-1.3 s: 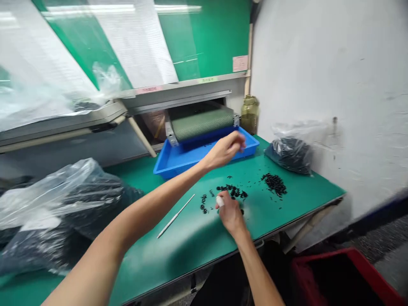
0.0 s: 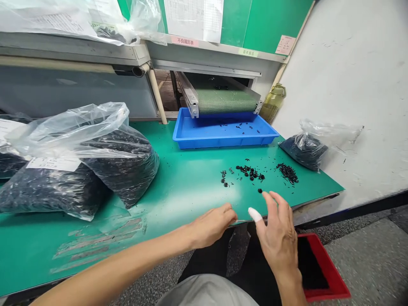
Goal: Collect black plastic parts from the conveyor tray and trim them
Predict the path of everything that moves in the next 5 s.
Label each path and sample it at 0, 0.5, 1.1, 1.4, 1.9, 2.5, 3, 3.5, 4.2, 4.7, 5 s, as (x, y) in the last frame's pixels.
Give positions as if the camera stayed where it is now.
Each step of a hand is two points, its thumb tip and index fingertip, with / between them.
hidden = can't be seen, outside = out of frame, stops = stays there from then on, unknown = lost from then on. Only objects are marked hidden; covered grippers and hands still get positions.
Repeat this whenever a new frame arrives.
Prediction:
slim metal trimming knife: (241, 222) (256, 207) (253, 192) (253, 194) (254, 197) (252, 200) (249, 196) (249, 194) (253, 198) (267, 193) (250, 195)
round black plastic part: (226, 184) (226, 184) (227, 185) (230, 189) (232, 190) (230, 191) (218, 181) hidden hidden hidden hidden
round black plastic part: (260, 190) (260, 190) (260, 190) (260, 190) (260, 190) (260, 190) (260, 190) (260, 190) (260, 190) (260, 189) (240, 193)
left hand: (234, 221)/(237, 226) (221, 181)/(223, 177) (228, 185)/(228, 182) (231, 188)/(232, 186) (232, 187)/(232, 187) (233, 190)/(231, 189) (221, 177)/(220, 180) (227, 179)/(229, 183) (230, 181)/(229, 184) (229, 180)/(229, 181) (235, 184)/(235, 187)
right hand: (253, 210)/(257, 194) (254, 209)/(246, 199) (256, 200)/(245, 186) (247, 200)/(236, 188) (243, 196)/(233, 191) (237, 195)/(232, 191) (235, 189)/(228, 184) (238, 191)/(229, 185) (236, 191)/(229, 187) (264, 193)/(261, 186) (249, 195)/(238, 191)

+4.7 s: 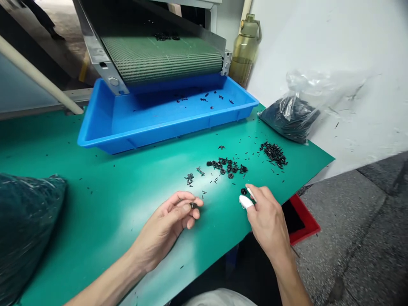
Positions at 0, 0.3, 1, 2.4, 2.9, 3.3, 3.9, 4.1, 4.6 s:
slim metal trimming knife: (254, 200) (230, 220) (247, 226) (242, 225) (235, 200) (231, 187) (209, 212) (239, 223) (243, 222)
round black plastic part: (244, 191) (215, 213) (201, 216) (199, 214) (199, 213) (194, 204) hidden hidden hidden
left hand: (193, 203)/(195, 202) (203, 210)/(206, 209) (202, 212)/(204, 211) (199, 206)/(204, 213) (201, 207)/(203, 215) (192, 199)/(199, 197) (197, 204)/(201, 208) (195, 203)/(198, 208) (199, 206)/(200, 210)
right hand: (250, 199)/(244, 187) (229, 216)/(212, 213) (220, 221)/(206, 217) (219, 219)/(206, 213) (214, 220)/(202, 226) (225, 183)/(224, 183) (215, 214)/(194, 211) (218, 216)/(203, 207) (217, 217)/(203, 209)

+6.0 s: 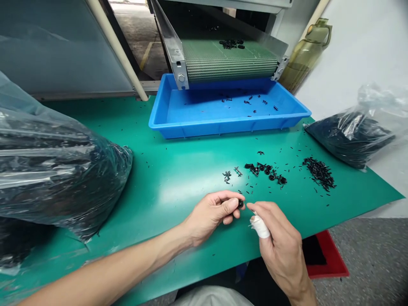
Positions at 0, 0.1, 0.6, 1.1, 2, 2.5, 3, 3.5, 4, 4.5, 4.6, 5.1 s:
slim metal trimming knife: (257, 216) (280, 232) (255, 213) (257, 217) (291, 229) (272, 238) (301, 211) (259, 211) (286, 232) (273, 240) (269, 245) (284, 202)
round black plastic part: (240, 203) (241, 204) (242, 207) (242, 207) (244, 209) (239, 205) (232, 196) hidden hidden hidden hidden hidden
round black plastic part: hidden hidden hidden hidden hidden hidden (272, 176) (243, 204) (241, 205) (240, 204) (238, 200) (234, 194)
left hand: (241, 200)/(244, 201) (241, 200)/(244, 200) (243, 204)/(239, 204) (244, 205)/(240, 205) (244, 205)/(244, 206) (243, 203)/(240, 203) (234, 190)/(237, 193) (243, 199)/(237, 206) (243, 201)/(245, 203) (243, 201)/(241, 201) (240, 199)/(238, 198) (236, 194)/(235, 192)
right hand: (260, 219)/(245, 208) (261, 221)/(249, 207) (254, 217)/(241, 202) (254, 214)/(242, 209) (262, 219)/(245, 208) (250, 218)/(238, 207) (281, 185)/(273, 174) (254, 211)/(241, 206) (258, 219)/(245, 215) (250, 216)/(239, 219) (247, 214)/(237, 218) (278, 197)/(269, 190)

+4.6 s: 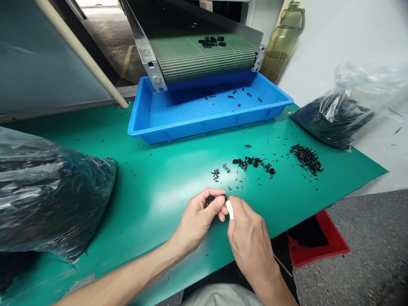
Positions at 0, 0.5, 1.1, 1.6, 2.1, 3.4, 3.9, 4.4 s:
slim metal trimming knife: (259, 238) (272, 193) (256, 208) (268, 214) (281, 220) (274, 228) hidden hidden
round black plastic part: hidden hidden (239, 199) (228, 200) (232, 206) (218, 193) (86, 220) hidden
left hand: (227, 197)/(226, 196) (223, 193)/(223, 190) (228, 193)/(232, 209) (227, 197)/(232, 203) (232, 201)/(233, 210) (222, 190)/(221, 196) (67, 208)/(102, 214) unknown
right hand: (236, 211)/(227, 216) (266, 189)/(257, 183) (253, 202)/(240, 199) (250, 209)/(234, 200) (250, 210)/(236, 205) (247, 202)/(238, 200) unknown

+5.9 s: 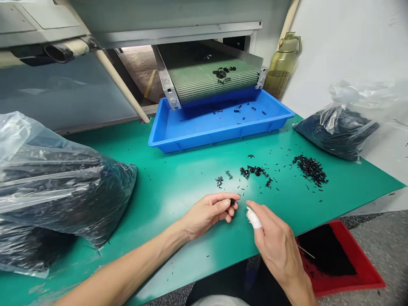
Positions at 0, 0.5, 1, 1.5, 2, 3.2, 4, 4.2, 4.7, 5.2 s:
slim metal trimming knife: (280, 232) (276, 226) (280, 234) (265, 186) (252, 205) (284, 218) (289, 195) (285, 191) (271, 220) (275, 216)
round black plastic part: hidden hidden hidden hidden (237, 197) (239, 207) (228, 197) hidden hidden hidden
left hand: (233, 202)/(240, 198) (233, 200)/(236, 201) (238, 206)/(238, 209) (234, 197)/(235, 198) (233, 194)/(235, 198) (241, 206)/(242, 207) (230, 197)/(231, 197) (231, 192)/(233, 195) (233, 193)/(235, 203) (234, 195)/(236, 204)
right hand: (256, 215)/(245, 203) (249, 214)/(239, 209) (248, 218)/(236, 209) (263, 188)/(258, 180) (245, 198)/(239, 198) (252, 212)/(244, 215) (269, 175)/(264, 168) (263, 174)/(257, 171) (252, 204)/(241, 196) (250, 206)/(238, 201)

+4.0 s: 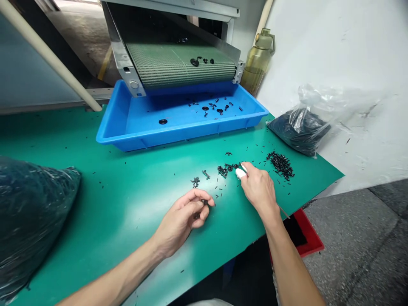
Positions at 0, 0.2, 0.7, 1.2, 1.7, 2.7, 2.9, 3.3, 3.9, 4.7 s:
slim metal trimming knife: (264, 191) (261, 189) (249, 222) (253, 217) (252, 218) (250, 219) (250, 220) (245, 234) (249, 186) (230, 201)
left hand: (206, 203)/(208, 201) (207, 196)/(210, 199) (210, 197)/(212, 208) (210, 200)/(213, 209) (207, 199)/(208, 203) (209, 196)/(212, 200) (210, 196)/(212, 202) (212, 200)/(211, 205) (203, 196)/(203, 196) (209, 202)/(212, 198)
right hand: (246, 174)/(241, 166) (240, 173)/(235, 169) (230, 207)/(219, 199) (228, 209)/(215, 204) (233, 195)/(224, 190) (231, 214)/(215, 205) (227, 211)/(214, 209) (221, 214)/(211, 219) (234, 175)/(224, 171) (232, 204)/(219, 204)

